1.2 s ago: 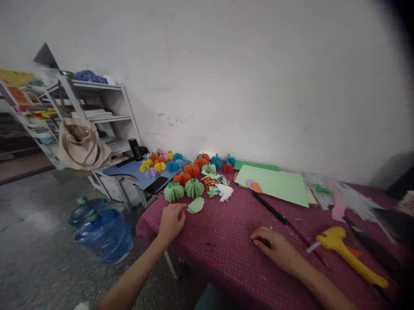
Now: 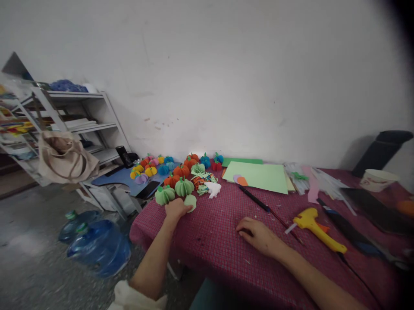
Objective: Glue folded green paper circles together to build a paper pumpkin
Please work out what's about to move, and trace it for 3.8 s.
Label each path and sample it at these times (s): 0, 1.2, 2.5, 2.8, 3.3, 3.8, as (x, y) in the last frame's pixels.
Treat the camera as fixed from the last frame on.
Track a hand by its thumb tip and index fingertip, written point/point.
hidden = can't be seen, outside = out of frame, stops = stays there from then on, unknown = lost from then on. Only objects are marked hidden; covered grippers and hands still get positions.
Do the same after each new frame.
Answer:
stack of folded green paper circles: (190, 203) (235, 207) (239, 215) (236, 211) (238, 210) (239, 210)
left hand: (188, 206)/(181, 204) (235, 217)/(236, 210) (243, 218)/(249, 219) (238, 202)/(244, 204) (238, 203)/(246, 203) (237, 198)/(247, 202)
right hand: (242, 232)/(238, 235) (236, 209)/(237, 211) (254, 212)/(242, 198) (246, 210)/(246, 204) (245, 214)/(244, 209) (248, 211)/(243, 209)

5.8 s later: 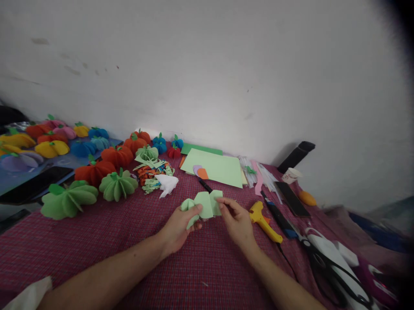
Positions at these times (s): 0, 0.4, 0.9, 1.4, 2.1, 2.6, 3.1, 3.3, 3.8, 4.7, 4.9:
stack of folded green paper circles: (197, 208) (194, 219) (198, 221) (199, 219) (197, 220) (196, 220) (199, 219) (202, 218) (198, 219) (204, 218) (204, 217)
left hand: (204, 206)/(202, 206) (202, 202)/(208, 206) (200, 201)/(209, 208) (199, 200)/(207, 207) (199, 200)/(210, 205) (200, 200)/(210, 206) (205, 206)/(207, 211) (201, 200)/(213, 206) (200, 208)/(212, 204) (208, 215)/(215, 213) (203, 211)/(210, 208)
right hand: (221, 204)/(217, 201) (218, 207)/(217, 200) (207, 220)/(201, 214) (208, 222)/(200, 215) (219, 208)/(224, 204) (217, 215)/(208, 213) (206, 220)/(201, 221) (215, 214)/(210, 214) (220, 213)/(211, 201) (206, 221)/(205, 213) (206, 222)/(206, 211)

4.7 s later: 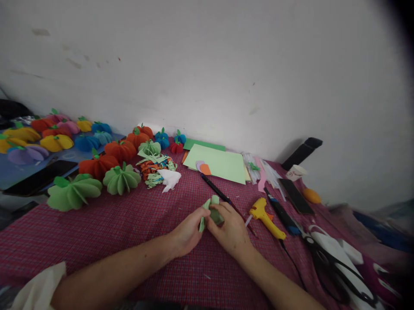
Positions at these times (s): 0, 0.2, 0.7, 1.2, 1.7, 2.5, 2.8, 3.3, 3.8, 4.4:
left hand: (211, 210)/(218, 208) (206, 206)/(213, 203) (207, 204)/(214, 199) (208, 205)/(215, 201) (206, 205)/(213, 202) (208, 207)/(211, 208) (208, 208)/(210, 209) (211, 208)/(213, 209) (204, 204)/(212, 203) (208, 213)/(215, 204)
right hand: (209, 216)/(208, 208) (209, 217)/(208, 206) (208, 216)/(208, 206) (217, 205)/(218, 219) (217, 203)/(213, 216) (217, 207)/(217, 200) (215, 208)/(217, 206) (211, 212)/(213, 209) (214, 211)/(210, 207) (217, 207)/(215, 212)

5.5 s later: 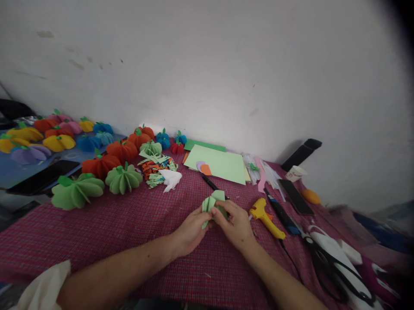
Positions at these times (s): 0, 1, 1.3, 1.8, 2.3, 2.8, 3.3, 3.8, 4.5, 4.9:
left hand: (216, 214)/(221, 206) (208, 207)/(217, 203) (210, 209)/(217, 206) (214, 211)/(219, 211) (211, 208)/(218, 204) (212, 206)/(217, 203) (216, 212)/(212, 197) (215, 214)/(218, 200) (205, 210)/(216, 201) (210, 213)/(217, 204)
right hand: (214, 210)/(212, 207) (221, 205)/(219, 198) (220, 208)/(212, 205) (215, 210)/(211, 205) (222, 202)/(219, 209) (224, 203)/(220, 198) (215, 209)/(211, 210) (220, 203)/(218, 207) stops

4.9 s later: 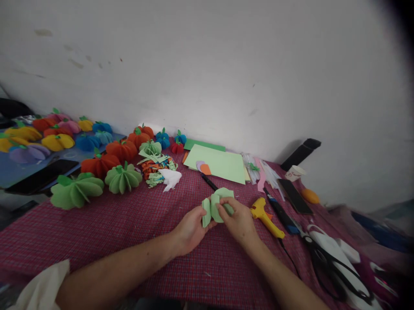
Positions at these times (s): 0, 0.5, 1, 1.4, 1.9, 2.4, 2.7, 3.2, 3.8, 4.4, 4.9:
stack of folded green paper circles: (214, 208) (214, 207) (213, 208) (214, 207) (213, 205) (214, 206) (213, 206) (215, 205) (215, 205) (213, 213) (210, 218)
left hand: (210, 212)/(217, 203) (209, 209)/(217, 205) (212, 209)/(218, 207) (214, 210)/(219, 209) (216, 208)/(221, 205) (208, 205)/(218, 202) (210, 207)/(218, 204) (216, 209)/(220, 204) (214, 209)/(222, 210) (212, 212)/(217, 211) (212, 206)/(224, 215)
right hand: (220, 205)/(217, 205) (220, 205)/(217, 205) (218, 207)/(216, 205) (216, 209)/(214, 206) (218, 207)/(211, 209) (218, 206)/(216, 206) (219, 206)/(216, 203) (216, 206)/(213, 210) (212, 211)/(209, 206) (213, 219)/(212, 196) (223, 201)/(218, 191)

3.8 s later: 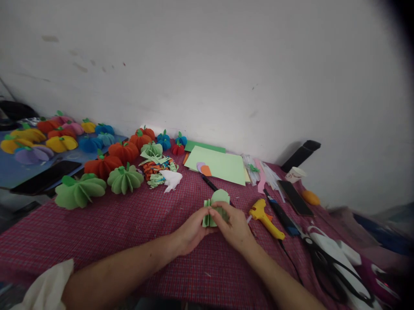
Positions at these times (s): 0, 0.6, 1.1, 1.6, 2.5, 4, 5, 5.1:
stack of folded green paper circles: (215, 206) (213, 214) (211, 219) (202, 215) (202, 211) (194, 202) (136, 231) (139, 233)
left hand: (214, 210)/(222, 211) (212, 213)/(217, 212) (212, 207)/(224, 216) (206, 204)/(210, 199) (204, 201)/(206, 196) (196, 197)/(201, 190) (139, 222)/(142, 214) (142, 224)/(145, 214)
right hand: (212, 212)/(210, 207) (213, 219)/(213, 197) (223, 202)/(218, 192) (208, 217)/(212, 213) (208, 218)/(209, 212) (199, 211)/(197, 213) (163, 234)/(169, 238) (152, 237)/(155, 240)

